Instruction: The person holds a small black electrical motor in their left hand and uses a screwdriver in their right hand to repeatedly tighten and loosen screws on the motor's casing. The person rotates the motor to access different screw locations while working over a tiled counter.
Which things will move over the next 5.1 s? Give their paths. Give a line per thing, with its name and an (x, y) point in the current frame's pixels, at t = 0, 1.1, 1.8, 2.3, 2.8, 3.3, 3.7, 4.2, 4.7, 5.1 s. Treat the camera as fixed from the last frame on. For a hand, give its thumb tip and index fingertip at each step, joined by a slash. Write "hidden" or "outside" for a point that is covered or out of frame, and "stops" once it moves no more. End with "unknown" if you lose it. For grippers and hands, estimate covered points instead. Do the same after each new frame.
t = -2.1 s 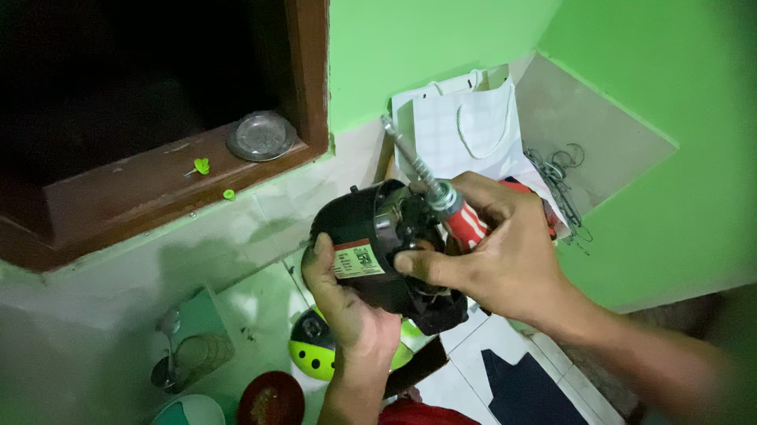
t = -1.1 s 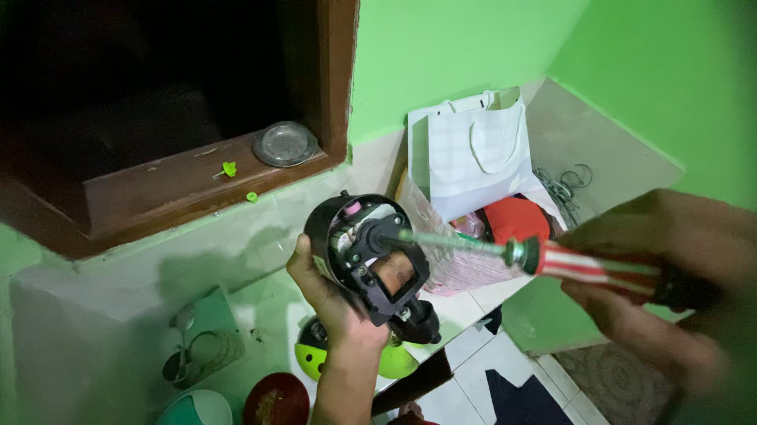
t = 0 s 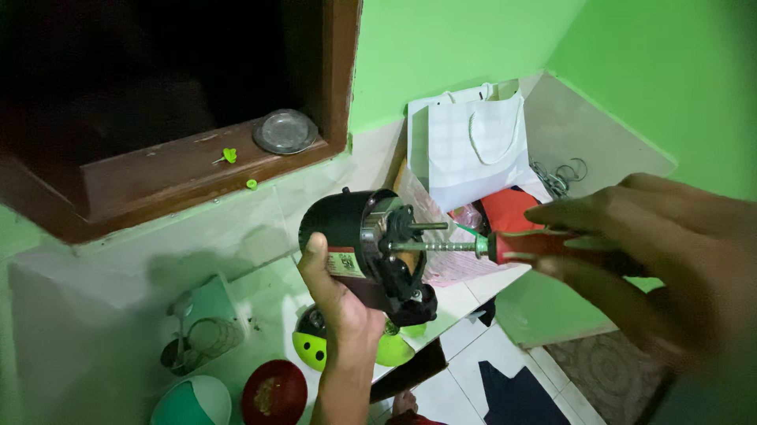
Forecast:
small black electric motor: (364, 251) (362, 243) (370, 239) (393, 247) stops
stars-and-stripes screwdriver: (515, 248) (518, 208) (521, 198) (478, 189) (448, 180) (441, 179) (441, 179) (448, 176) (439, 179) (429, 179)
left hand: (313, 241)/(342, 217) (329, 229)/(334, 210) (333, 222)/(342, 206) (337, 219)/(366, 210) (343, 222)/(375, 211) (344, 222)/(376, 214) (347, 222)/(381, 216) (345, 222)/(373, 214) (343, 225)/(372, 211) (339, 223)/(376, 214)
right hand: (548, 266)/(539, 216) (586, 217)/(591, 183) (601, 190)/(593, 158) (519, 188)/(531, 120) (469, 188)/(463, 129) (451, 190)/(465, 128) (445, 197)/(456, 129) (474, 207)/(463, 132) (437, 194)/(453, 141) (441, 201)/(447, 149)

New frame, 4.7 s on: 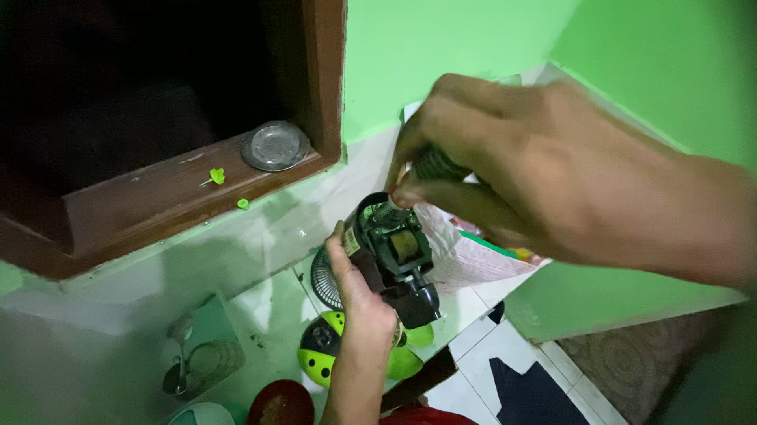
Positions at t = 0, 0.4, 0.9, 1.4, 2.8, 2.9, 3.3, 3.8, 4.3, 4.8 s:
small black electric motor: (390, 249) (384, 249) (381, 249) (383, 249) (347, 251) (347, 251) (343, 254) (343, 244) (344, 202) (330, 195)
stars-and-stripes screwdriver: (414, 183) (404, 183) (405, 183) (416, 174) (466, 213) (464, 216) (442, 342) (450, 315) (425, 196) (437, 184)
left hand: (334, 229)/(364, 214) (330, 229)/(368, 217) (330, 227)/(371, 221) (327, 226)/(363, 215) (287, 232)/(359, 217) (285, 234)/(347, 218) (297, 231)/(335, 217) (312, 220)/(328, 205) (338, 187)/(321, 162) (298, 175)/(308, 156)
right hand: (412, 198)/(426, 142) (417, 205)/(421, 151) (417, 200)/(426, 141) (424, 210)/(423, 145) (441, 162)/(432, 174) (425, 187)/(422, 182) (426, 299)/(416, 302) (448, 349)/(442, 291) (396, 204)/(387, 184) (381, 199)/(392, 167)

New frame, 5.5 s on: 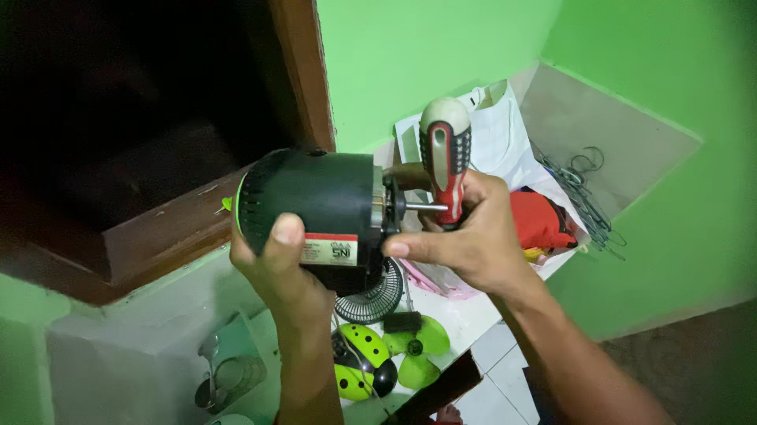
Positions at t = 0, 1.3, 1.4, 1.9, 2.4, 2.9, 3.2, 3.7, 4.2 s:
small black electric motor: (317, 217) (353, 226) (361, 230) (387, 238) (400, 242) (406, 243) (410, 246) (418, 241) (423, 249)
stars-and-stripes screwdriver: (448, 195) (459, 224) (468, 223) (497, 233) (503, 209) (506, 203) (519, 208) (529, 204) (538, 227)
left hand: (288, 220)/(285, 170) (291, 229)/(328, 190) (292, 224)/(335, 192) (310, 207)/(367, 185) (326, 200)/(382, 192) (335, 205)/(388, 198) (332, 220)/(378, 203) (336, 219)/(387, 199) (338, 213)/(396, 197)
right hand: (388, 248)/(396, 177) (383, 284)/(405, 205) (387, 274)/(422, 195) (408, 269)/(442, 203) (427, 246)/(440, 208) (431, 235)/(446, 211) (438, 244)/(455, 202) (462, 237)/(473, 203) (459, 244)/(482, 211)

